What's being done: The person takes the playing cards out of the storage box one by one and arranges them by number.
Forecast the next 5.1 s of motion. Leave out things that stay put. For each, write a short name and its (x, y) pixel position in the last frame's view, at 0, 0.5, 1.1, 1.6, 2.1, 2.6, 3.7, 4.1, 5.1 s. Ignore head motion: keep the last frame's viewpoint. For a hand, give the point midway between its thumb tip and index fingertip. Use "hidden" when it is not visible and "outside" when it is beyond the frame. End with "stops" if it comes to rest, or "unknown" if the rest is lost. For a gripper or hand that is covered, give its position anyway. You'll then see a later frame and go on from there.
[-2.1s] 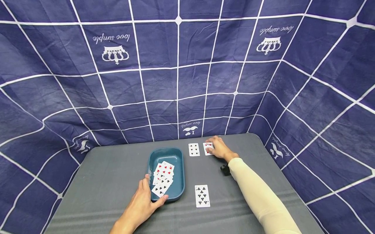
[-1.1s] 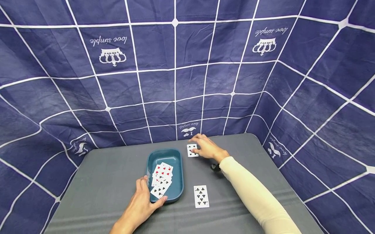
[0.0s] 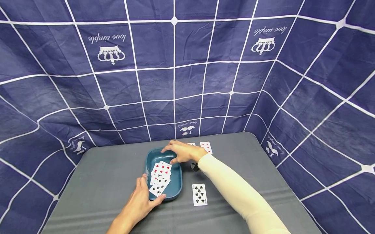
six of hearts playing card: (162, 170) (162, 170) (162, 170) (159, 171) (160, 170) (159, 165) (162, 159) (168, 156) (186, 149)
right hand: (162, 160) (156, 166) (154, 174) (156, 174) (156, 175) (155, 170) (156, 163) (162, 160) (179, 151)

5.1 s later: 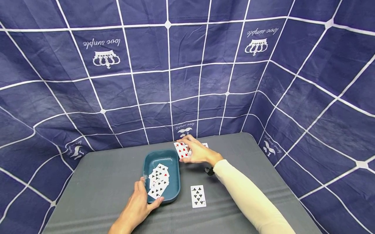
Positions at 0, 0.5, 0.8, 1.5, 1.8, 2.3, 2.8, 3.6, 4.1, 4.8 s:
six of hearts playing card: (183, 150) (190, 149) (194, 147) (205, 144) (209, 145) (214, 145) (217, 146) stops
right hand: (176, 152) (185, 151) (189, 150) (200, 147) (205, 147) (210, 147) (213, 148) stops

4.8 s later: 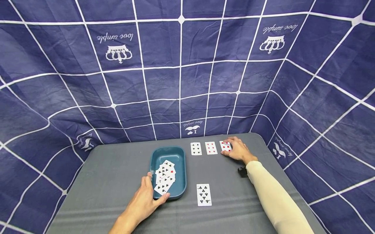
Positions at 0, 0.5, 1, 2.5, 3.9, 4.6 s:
right hand: (221, 148) (218, 145) (211, 144) (186, 150) (161, 163) (157, 171)

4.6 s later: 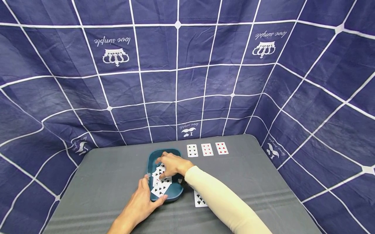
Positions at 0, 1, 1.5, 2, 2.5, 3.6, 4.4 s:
seven of clubs playing card: (160, 172) (160, 173) (160, 172) (164, 170) (168, 167) (176, 164) (185, 164)
right hand: (154, 173) (155, 176) (155, 176) (159, 172) (161, 170) (171, 167) (182, 167)

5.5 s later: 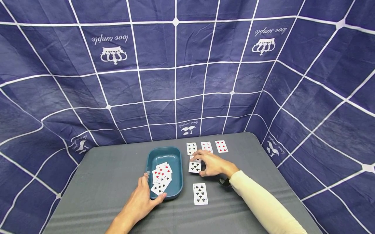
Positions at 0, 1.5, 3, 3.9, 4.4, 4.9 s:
right hand: (193, 169) (194, 174) (181, 162) (163, 163) (155, 169) (152, 177)

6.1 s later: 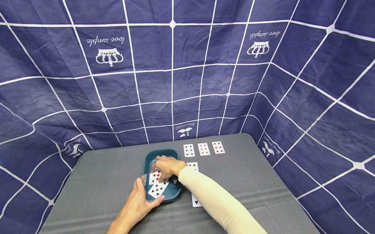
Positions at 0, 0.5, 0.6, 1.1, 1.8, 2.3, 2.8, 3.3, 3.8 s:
seven of hearts playing card: (156, 175) (157, 175) (157, 175) (157, 172) (161, 166) (165, 161) (170, 157) (180, 155) (189, 156)
right hand: (152, 180) (153, 180) (153, 180) (151, 176) (151, 169) (155, 164) (162, 161) (174, 158) (184, 159)

